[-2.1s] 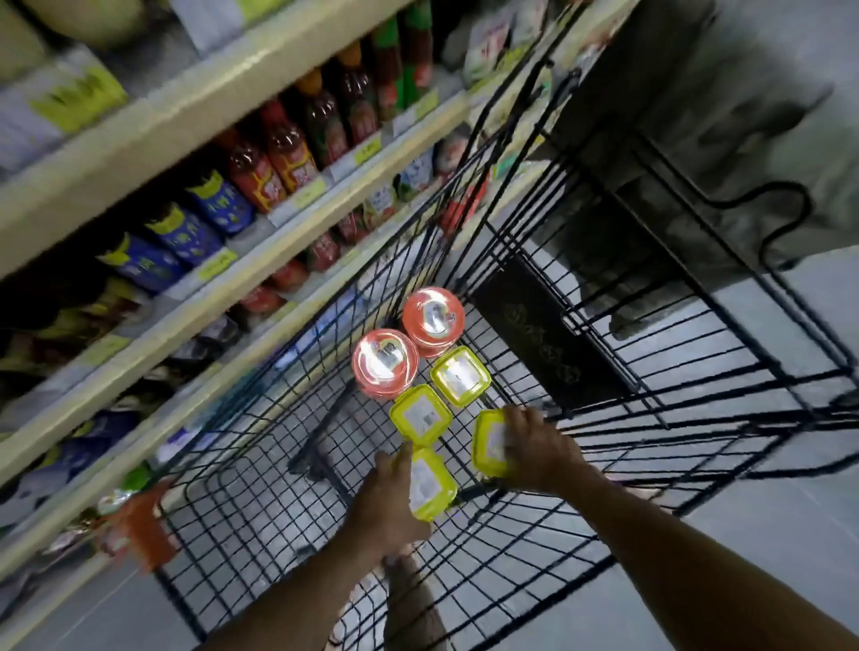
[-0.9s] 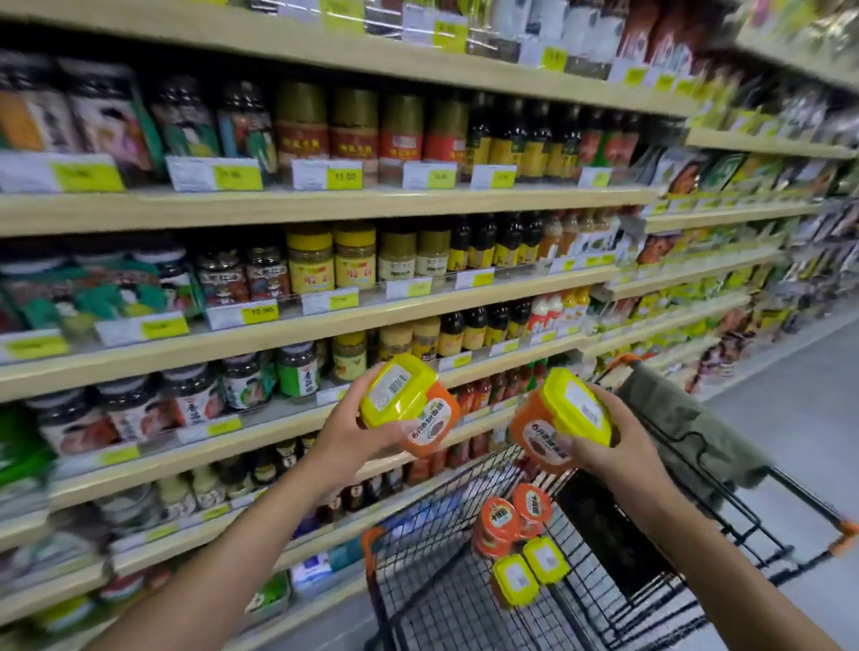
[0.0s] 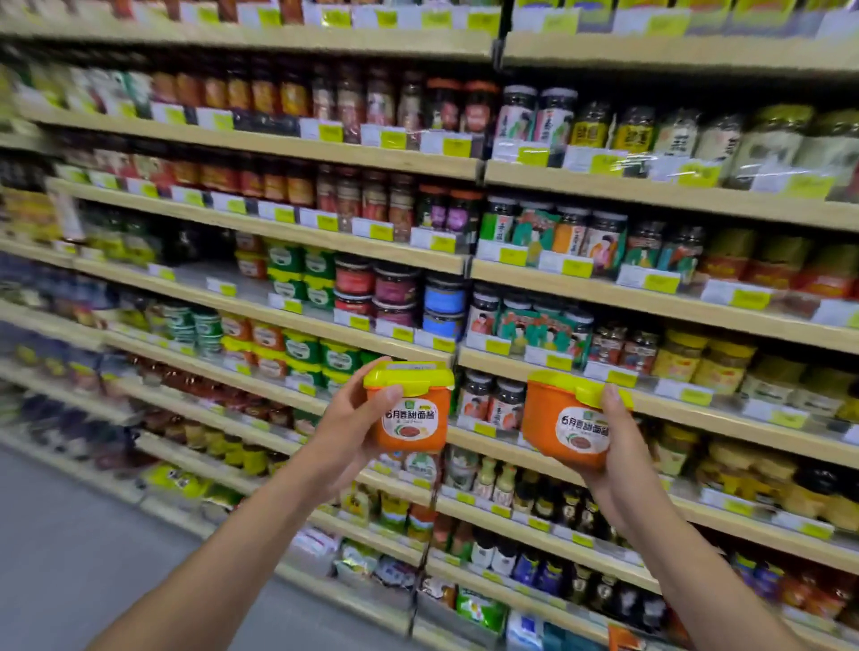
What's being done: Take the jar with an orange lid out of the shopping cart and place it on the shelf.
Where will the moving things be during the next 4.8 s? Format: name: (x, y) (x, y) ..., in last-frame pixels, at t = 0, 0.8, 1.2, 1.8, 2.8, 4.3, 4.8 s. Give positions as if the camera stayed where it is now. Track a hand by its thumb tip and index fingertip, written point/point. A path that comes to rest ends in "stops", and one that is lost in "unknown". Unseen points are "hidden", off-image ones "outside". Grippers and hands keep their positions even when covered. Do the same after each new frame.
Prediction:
orange tub with yellow lid: (409, 405) outside outside outside (74, 241) (150, 245) (173, 245)
orange tub with yellow lid: (574, 419) (266, 352) (198, 324) (118, 284) (212, 281) (275, 287) (279, 287)
left hand: (405, 395)/(395, 366) outside outside outside (68, 230)/(78, 223) (142, 239)/(156, 229) (165, 241)/(184, 229)
right hand: (601, 390)/(584, 388) (168, 307)/(244, 317) (129, 286)/(164, 292) (47, 239)/(98, 256) (143, 249)/(181, 253) (222, 269)/(242, 259) (238, 271)/(237, 255)

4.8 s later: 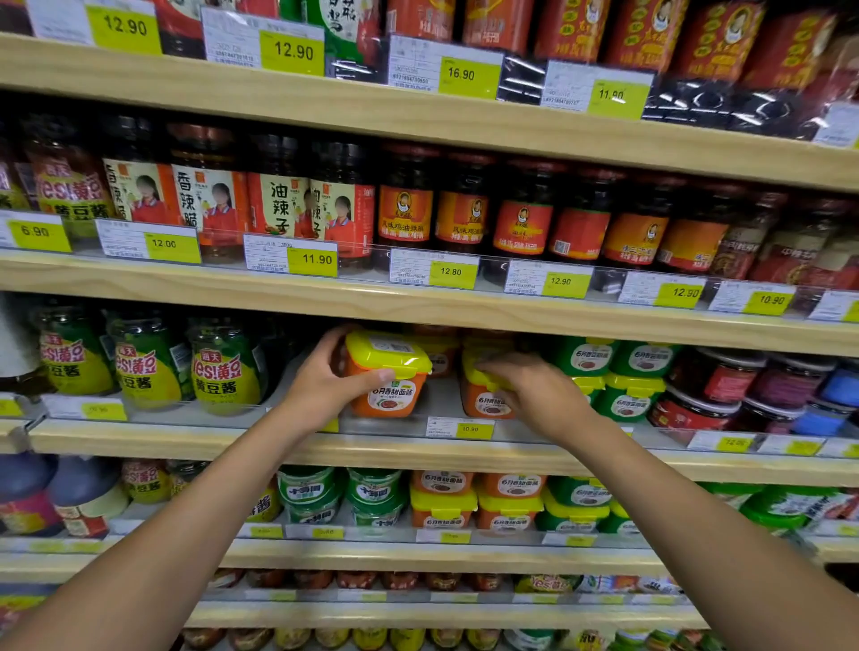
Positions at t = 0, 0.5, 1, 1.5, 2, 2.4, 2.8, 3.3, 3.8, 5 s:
orange tub with yellow lid: (385, 375) (421, 377) (419, 383) (423, 386) (434, 383) (435, 381) (431, 379) (435, 384) hidden hidden
left hand: (393, 375)/(362, 326) (419, 392)/(400, 340) (408, 391)/(411, 353) (403, 396)/(418, 363) (421, 386)/(425, 356) (419, 388)/(426, 356) (423, 411)/(421, 355) (547, 536)/(554, 458) outside outside
right hand: (497, 391)/(476, 359) (499, 392)/(481, 361) (510, 399)/(498, 369) (496, 399)/(489, 357) (501, 402)/(494, 367) (502, 405)/(496, 370) (503, 416)/(512, 367) (635, 540)/(653, 473) outside outside

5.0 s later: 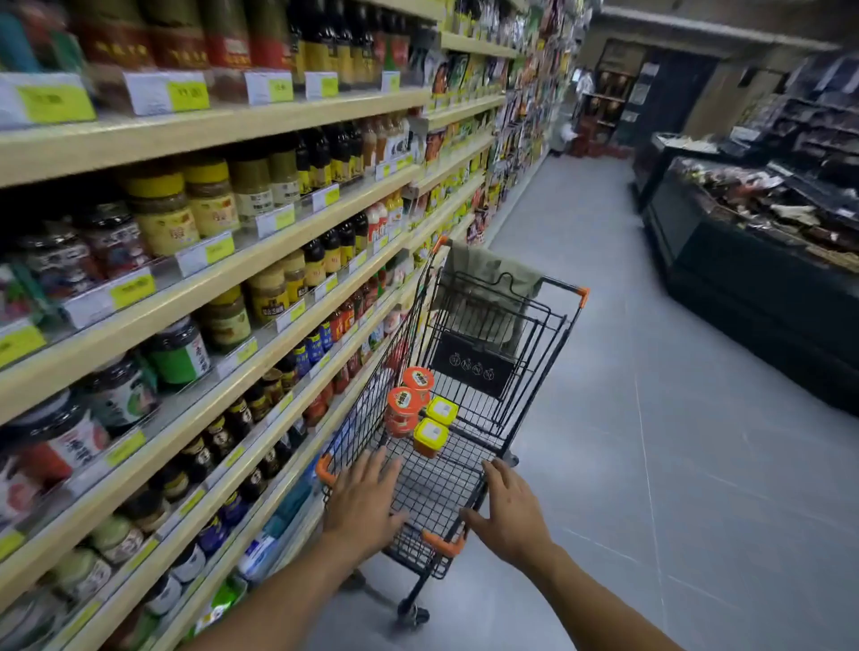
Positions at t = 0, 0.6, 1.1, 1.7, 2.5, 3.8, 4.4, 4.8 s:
orange tub with yellow lid: (429, 436) (429, 436) (429, 436) (429, 436) (419, 438) (389, 295) (237, 539) hidden
orange tub with yellow lid: (442, 411) (442, 411) (442, 411) (442, 411) (433, 421) (463, 264) (382, 297) outside
left hand: (411, 505)/(396, 445) (429, 441)/(417, 404) (435, 431)/(424, 406) (437, 437)/(409, 414) (426, 448)/(406, 418) (414, 317)/(359, 269) (308, 553)/(25, 541) unknown
right hand: (459, 502)/(486, 454) (466, 417)/(476, 391) (462, 403)/(458, 384) (447, 418)/(437, 390) (443, 417)/(432, 396) (464, 279)/(471, 249) (398, 317)/(369, 237) outside

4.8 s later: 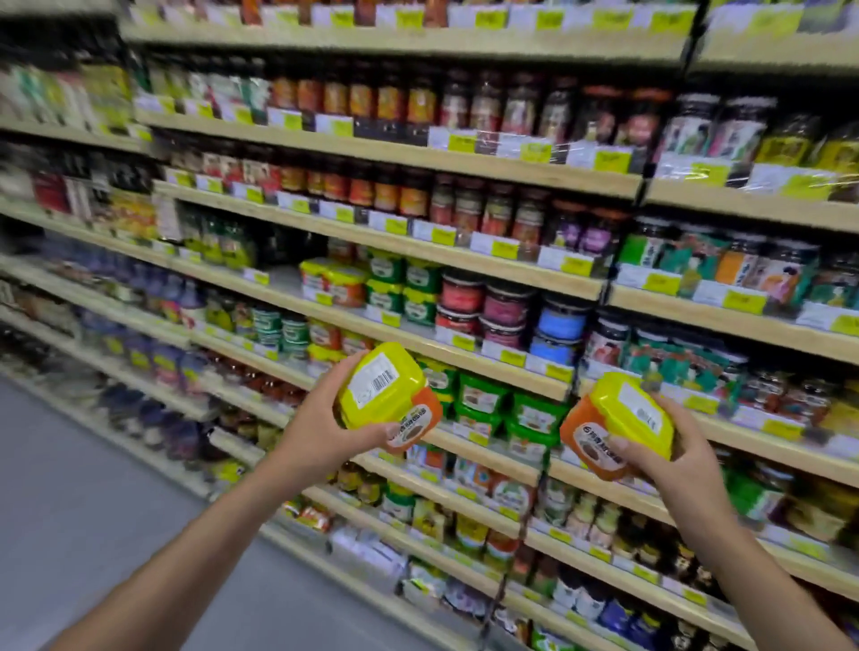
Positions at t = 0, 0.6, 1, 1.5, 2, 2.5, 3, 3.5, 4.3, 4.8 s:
orange tub with yellow lid: (389, 396) (200, 312) (236, 272) (267, 256) (268, 247) (294, 243) (307, 247) stops
orange tub with yellow lid: (617, 425) (380, 328) (347, 287) (342, 279) (305, 278) (291, 277) (303, 278) (304, 271) (310, 246) (323, 252)
left hand: (393, 423)/(368, 350) (209, 331)/(184, 282) (240, 282)/(224, 249) (267, 263)/(262, 237) (271, 251)/(272, 228) (298, 243)/(296, 231) (304, 258)/(314, 245) (302, 262)/(304, 250) (310, 260)/(317, 245) (312, 274)/(321, 253)
right hand: (606, 437)/(643, 393) (376, 336)/(403, 305) (342, 294)/(367, 271) (339, 292)/(360, 268) (305, 289)/(333, 267) (286, 285)/(329, 270) (305, 290)/(337, 271) (304, 284)/(343, 266) (319, 265)/(337, 249) (331, 264)/(348, 258)

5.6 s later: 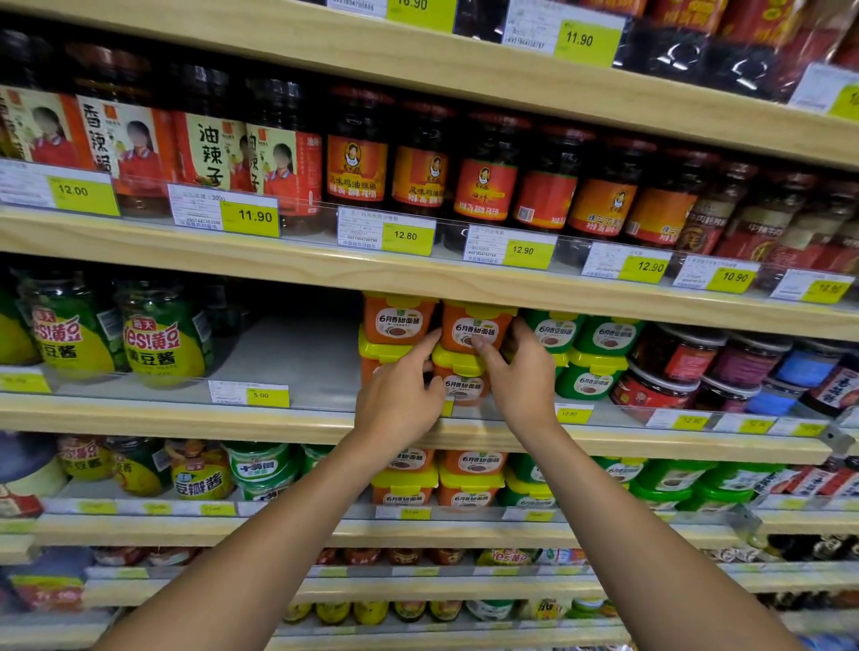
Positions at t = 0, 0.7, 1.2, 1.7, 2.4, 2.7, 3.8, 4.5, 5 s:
left hand: (442, 372)/(440, 321) (447, 380)/(437, 326) (557, 480)/(543, 407) outside outside outside outside outside outside
right hand: (476, 333)/(489, 326) (487, 353)/(498, 328) (620, 466)/(652, 403) outside outside outside outside outside outside

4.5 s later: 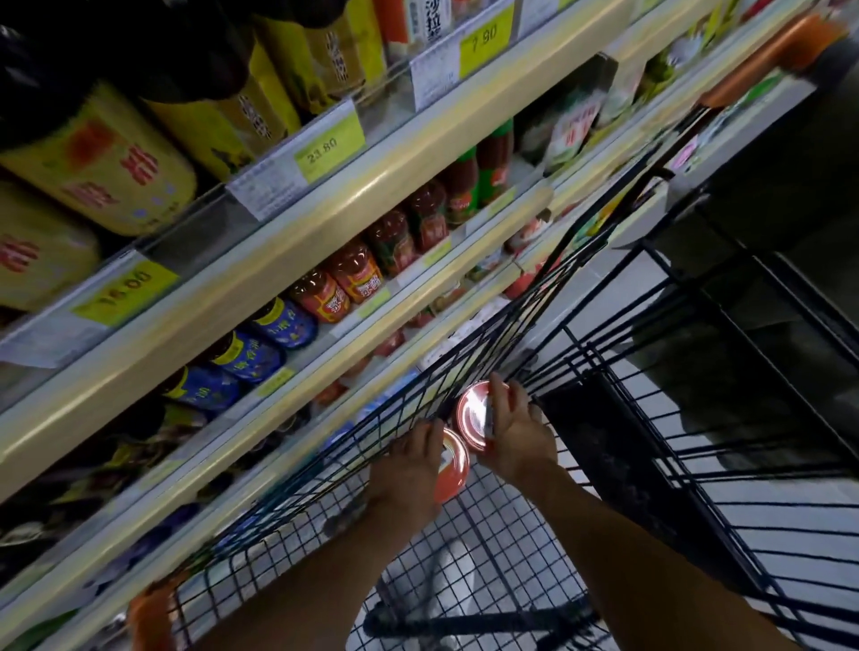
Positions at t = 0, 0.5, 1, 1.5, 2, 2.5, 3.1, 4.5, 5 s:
round jar with orange lid: (440, 463) (414, 517) outside hidden hidden hidden hidden hidden hidden
round jar with orange lid: (483, 415) (476, 446) outside hidden hidden hidden hidden hidden hidden
left hand: (440, 502)/(436, 412) (424, 570)/(397, 458) outside unknown
right hand: (470, 451)/(499, 370) (464, 500)/(501, 398) outside/(294, 613) unknown

